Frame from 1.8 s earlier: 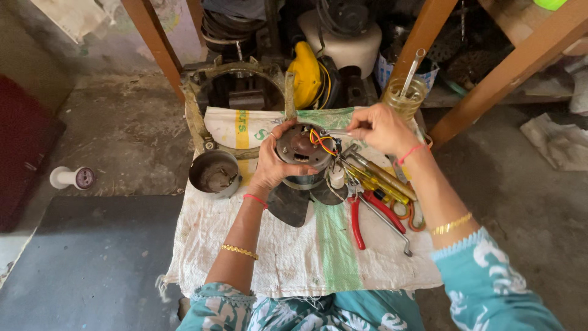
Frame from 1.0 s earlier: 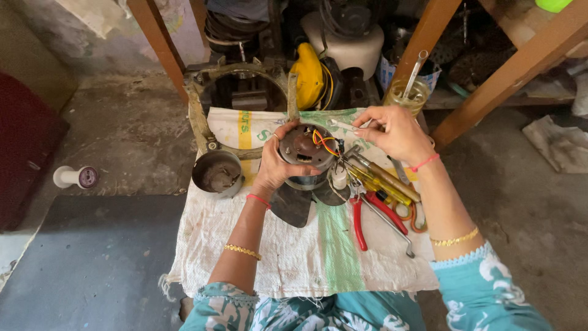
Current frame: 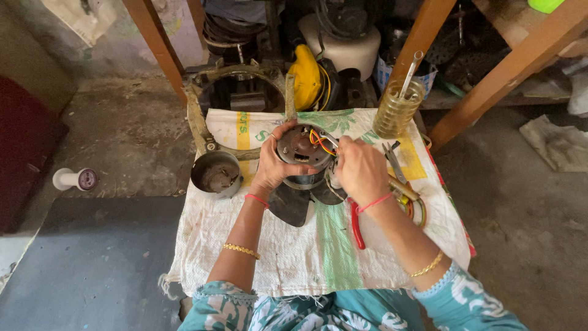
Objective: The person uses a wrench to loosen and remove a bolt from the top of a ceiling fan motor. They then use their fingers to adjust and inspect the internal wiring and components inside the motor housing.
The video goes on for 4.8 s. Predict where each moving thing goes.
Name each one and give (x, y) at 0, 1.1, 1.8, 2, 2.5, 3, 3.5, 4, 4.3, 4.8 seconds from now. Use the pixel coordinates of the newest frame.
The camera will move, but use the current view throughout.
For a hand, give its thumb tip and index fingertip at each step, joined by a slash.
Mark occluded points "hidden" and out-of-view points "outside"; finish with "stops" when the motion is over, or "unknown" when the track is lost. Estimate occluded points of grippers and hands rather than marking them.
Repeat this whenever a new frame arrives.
small silver wrench: (334, 143) (336, 132) (337, 141) (337, 142) (308, 148) (302, 150) (303, 153) (302, 157) (342, 112) (343, 127)
right hand: (344, 154)/(344, 152) (338, 129)/(354, 127) (337, 137)/(356, 148) (336, 139)/(354, 149) (320, 148)/(320, 142) (312, 151)/(313, 145) (313, 153)/(313, 148) (310, 161)/(310, 162) (350, 122)/(351, 120) (350, 131)/(351, 129)

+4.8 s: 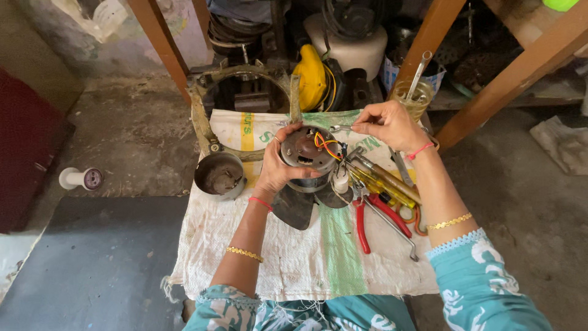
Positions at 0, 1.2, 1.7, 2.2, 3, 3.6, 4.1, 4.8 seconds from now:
small silver wrench: (347, 127) (346, 136) (342, 139) (344, 137) (305, 151) (303, 152) (301, 151) (297, 156)
left hand: (321, 172)/(304, 121) (319, 172)/(300, 124) (319, 172)/(300, 124) (318, 170)/(296, 123) (322, 170)/(298, 124) (321, 171)/(300, 125) (321, 170)/(299, 124) (315, 160)/(296, 125)
right hand: (355, 131)/(355, 129) (353, 138)/(355, 138) (349, 142)/(354, 144) (343, 137)/(347, 139) (313, 152)/(319, 149) (318, 155)/(307, 150) (318, 154)/(308, 151) (306, 180)/(305, 161)

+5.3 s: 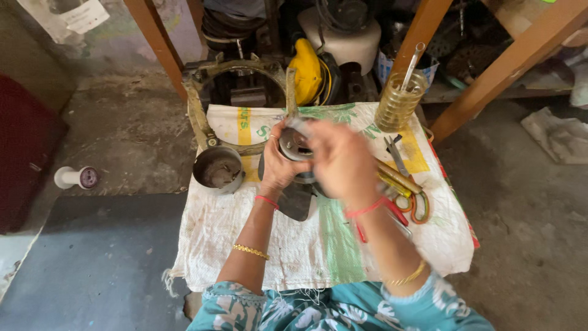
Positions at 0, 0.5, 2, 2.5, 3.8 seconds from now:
small silver wrench: (302, 128) (344, 128) (339, 130) (340, 132) (301, 144)
right hand: (317, 141)/(311, 130) (350, 129)/(348, 125) (345, 129)/(344, 125) (345, 130)/(345, 127) (311, 145)/(304, 141)

